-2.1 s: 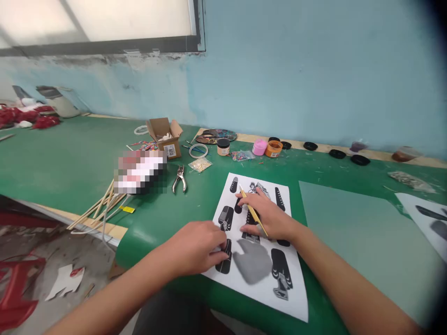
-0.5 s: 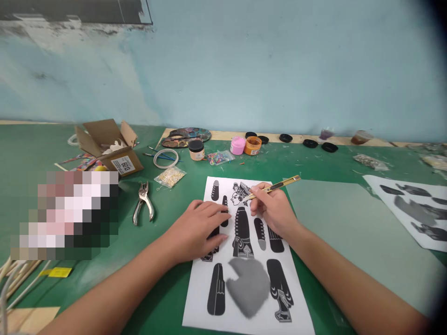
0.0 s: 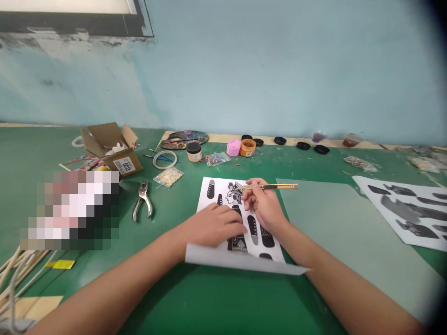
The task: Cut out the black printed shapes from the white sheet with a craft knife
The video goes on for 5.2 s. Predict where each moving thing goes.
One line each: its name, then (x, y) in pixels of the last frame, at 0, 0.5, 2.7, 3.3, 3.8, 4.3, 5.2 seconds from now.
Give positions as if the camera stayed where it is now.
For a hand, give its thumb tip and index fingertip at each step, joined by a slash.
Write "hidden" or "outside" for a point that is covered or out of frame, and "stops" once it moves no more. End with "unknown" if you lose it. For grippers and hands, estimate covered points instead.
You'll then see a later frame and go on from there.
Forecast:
yellow craft knife: (270, 187) (270, 191) (393, 230) (369, 236) (351, 241) (267, 197) (250, 203)
white sheet with black printed shapes: (239, 233) (236, 237) (233, 238) (232, 235) (230, 226) (233, 230) (236, 222)
left hand: (232, 240)/(242, 234) (241, 234)/(257, 236) (255, 292)/(270, 268) (257, 307)/(268, 269) (257, 291)/(265, 251) (256, 284)/(259, 249) (227, 188)/(223, 186)
right hand: (252, 180)/(248, 185) (251, 181)/(247, 186) (326, 197)/(382, 215) unknown

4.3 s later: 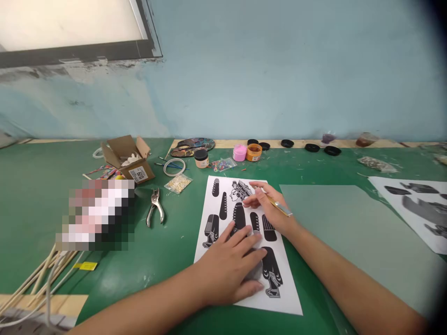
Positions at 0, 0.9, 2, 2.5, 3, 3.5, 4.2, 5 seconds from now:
yellow craft knife: (275, 202) (257, 208) (312, 215) (308, 215) (303, 215) (301, 214) (295, 218) (302, 223)
white sheet with black printed shapes: (241, 234) (244, 227) (242, 234) (240, 236) (244, 250) (244, 245) (243, 243) (242, 240)
left hand: (265, 290)/(267, 254) (234, 193)/(230, 190) (258, 208)/(258, 196) (258, 211)/(256, 193) (251, 211)/(242, 198) (249, 203)/(253, 194) stops
right hand: (257, 187)/(248, 184) (248, 202)/(244, 201) (271, 206)/(278, 208) (270, 209)/(274, 209) (268, 210)/(270, 210) (265, 208)/(267, 209) (262, 210)/(262, 209) (282, 194)/(277, 199)

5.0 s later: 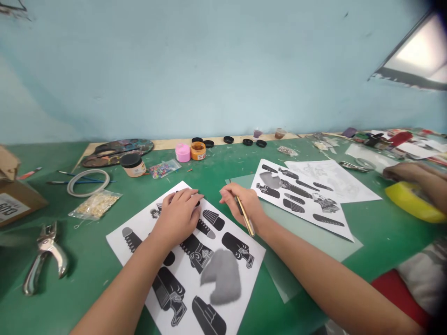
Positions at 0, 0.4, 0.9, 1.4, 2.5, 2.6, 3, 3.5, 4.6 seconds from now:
yellow craft knife: (244, 214) (254, 187) (286, 186) hidden (232, 201) (232, 201) (228, 200) (228, 204) (225, 213)
white sheet with black printed shapes: (297, 195) (299, 195) (322, 198) hidden (292, 197) stops
left hand: (197, 206)/(203, 198) (197, 206)/(204, 198) (197, 205)/(203, 198) (198, 205)/(204, 197) (192, 207)/(199, 196) (192, 207)/(199, 196) (189, 207)/(192, 194) (187, 204)/(189, 192) (188, 207)/(189, 192)
right hand: (224, 191)/(221, 197) (250, 182)/(258, 183) (290, 189)/(301, 184) unknown

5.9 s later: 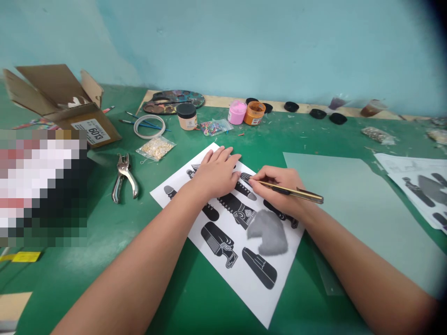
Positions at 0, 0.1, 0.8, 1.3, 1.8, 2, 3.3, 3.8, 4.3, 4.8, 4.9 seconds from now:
yellow craft knife: (288, 191) (288, 191) (290, 191) (293, 191) (295, 191) (296, 192) (301, 193) (303, 193) (303, 183) (304, 201) (306, 200)
right hand: (253, 182)/(254, 187) (253, 182)/(254, 187) (255, 185)/(255, 188) (258, 186)/(257, 189) (260, 187)/(262, 191) (261, 187)/(262, 192) (265, 190)/(265, 195) (266, 191)/(268, 196) (264, 187)/(270, 192) (267, 191)/(267, 196) (267, 193)/(268, 198)

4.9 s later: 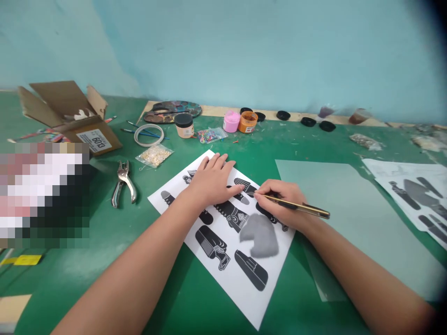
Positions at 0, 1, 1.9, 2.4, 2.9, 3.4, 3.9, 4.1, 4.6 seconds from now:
yellow craft knife: (293, 205) (296, 211) (295, 205) (296, 208) (297, 210) (299, 208) (302, 205) (305, 198) (302, 216)
white sheet with black printed shapes: (230, 215) (228, 214) (228, 214) (228, 214) (228, 212) (228, 212) (227, 212) (226, 212) (211, 213)
right hand: (258, 198)/(259, 202) (260, 200)/(262, 205) (259, 198)/(260, 202) (262, 199)/(261, 205) (262, 200)/(262, 206) (265, 203)/(261, 205) (265, 203)/(264, 206) (264, 199)/(266, 200) (258, 220)/(262, 222)

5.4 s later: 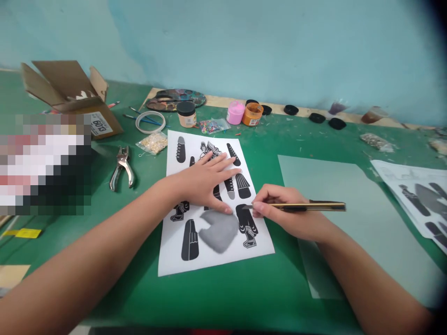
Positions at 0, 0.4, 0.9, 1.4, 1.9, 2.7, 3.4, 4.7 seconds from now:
yellow craft knife: (299, 207) (293, 196) (290, 196) (290, 204) (291, 209) (292, 210) (294, 204) (294, 203)
right hand: (252, 203)/(257, 209) (252, 194)/(254, 198) (251, 196)/(253, 199) (250, 198)/(252, 204) (251, 200)/(255, 207) (253, 203)/(255, 208) stops

